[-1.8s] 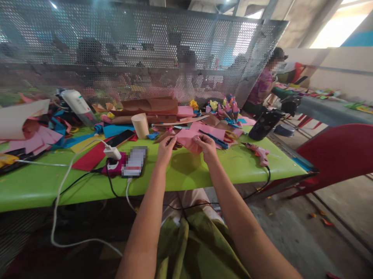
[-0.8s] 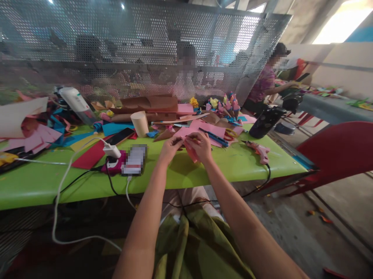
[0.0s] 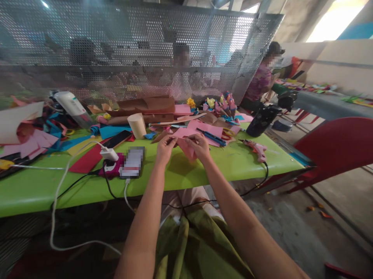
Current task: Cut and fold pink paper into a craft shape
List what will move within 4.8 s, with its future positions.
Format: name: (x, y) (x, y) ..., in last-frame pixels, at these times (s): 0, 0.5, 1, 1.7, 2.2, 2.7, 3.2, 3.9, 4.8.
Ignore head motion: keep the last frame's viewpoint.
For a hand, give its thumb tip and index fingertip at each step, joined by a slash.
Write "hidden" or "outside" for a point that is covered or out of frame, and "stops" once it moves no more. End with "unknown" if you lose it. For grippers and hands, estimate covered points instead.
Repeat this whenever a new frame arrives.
pink folded paper: (185, 145) (185, 144) (184, 141) (179, 129) (188, 131) (187, 131) (188, 131) (188, 131) (191, 131)
left hand: (179, 138)/(177, 139) (177, 137)/(176, 137) (178, 140)/(179, 140) (170, 135)/(169, 137) (183, 140)/(181, 137) (185, 141)/(186, 143) (183, 139)/(183, 143) (183, 138)/(184, 143) (184, 141)/(182, 146)
right hand: (186, 139)/(185, 141) (187, 138)/(186, 141) (184, 140)/(185, 140) (190, 136)/(192, 136) (183, 139)/(186, 140) (185, 138)/(188, 142) (184, 139)/(187, 142) (186, 138)/(188, 142) (190, 136)/(193, 141)

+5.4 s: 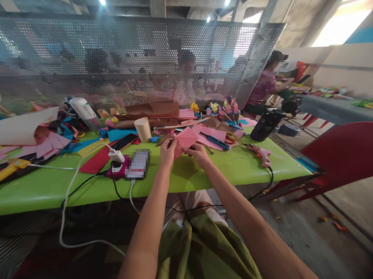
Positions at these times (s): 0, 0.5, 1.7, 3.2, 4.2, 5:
left hand: (178, 139)/(177, 142) (176, 138)/(176, 142) (181, 139)/(181, 143) (181, 141)/(184, 136) (182, 144)/(185, 140) (182, 142)/(183, 142)
right hand: (181, 149)/(185, 151) (181, 149)/(185, 152) (184, 145)/(187, 149) (188, 143)/(188, 141) (188, 143)/(186, 141) (194, 145)/(190, 136)

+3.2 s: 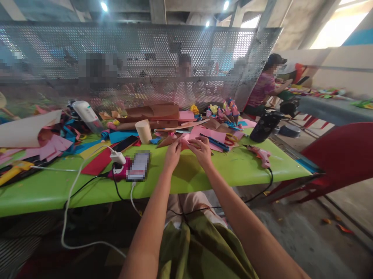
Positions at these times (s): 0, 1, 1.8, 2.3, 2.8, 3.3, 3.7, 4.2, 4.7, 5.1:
pink folded paper: (185, 142) (186, 142) (188, 146) (186, 149) (187, 152) (188, 151) (189, 152) (185, 147) stops
left hand: (182, 143)/(184, 138) (183, 146)/(186, 141) (182, 144)/(184, 144) (183, 145)/(185, 145) (185, 146)/(187, 147) (186, 146)/(189, 147) (190, 148)/(191, 149) (182, 144)/(185, 146) stops
right hand: (189, 145)/(188, 142) (189, 144)/(186, 143) (194, 147)/(190, 138) (192, 149)/(189, 145) (192, 149)/(189, 146) (191, 148)/(188, 145) (192, 148)/(189, 147) (190, 147)/(185, 144) (191, 153)/(182, 145) (191, 147)/(184, 144)

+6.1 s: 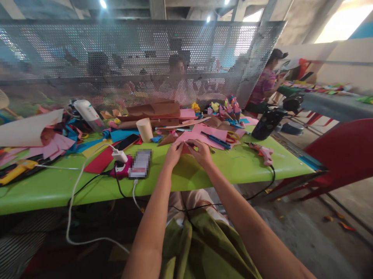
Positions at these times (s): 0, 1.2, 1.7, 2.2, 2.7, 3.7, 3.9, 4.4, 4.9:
left hand: (184, 143)/(187, 144) (182, 141)/(182, 143) (177, 139)/(175, 139) (180, 140)/(178, 142) (182, 139)/(182, 135) (189, 144)/(185, 146) stops
right hand: (188, 147)/(184, 144) (189, 144)/(189, 144) (191, 142)/(190, 139) (196, 142)/(195, 140) (192, 141)/(194, 143) (194, 143)/(196, 141) (194, 142)/(196, 141) (196, 137)/(197, 143) (195, 138)/(195, 143)

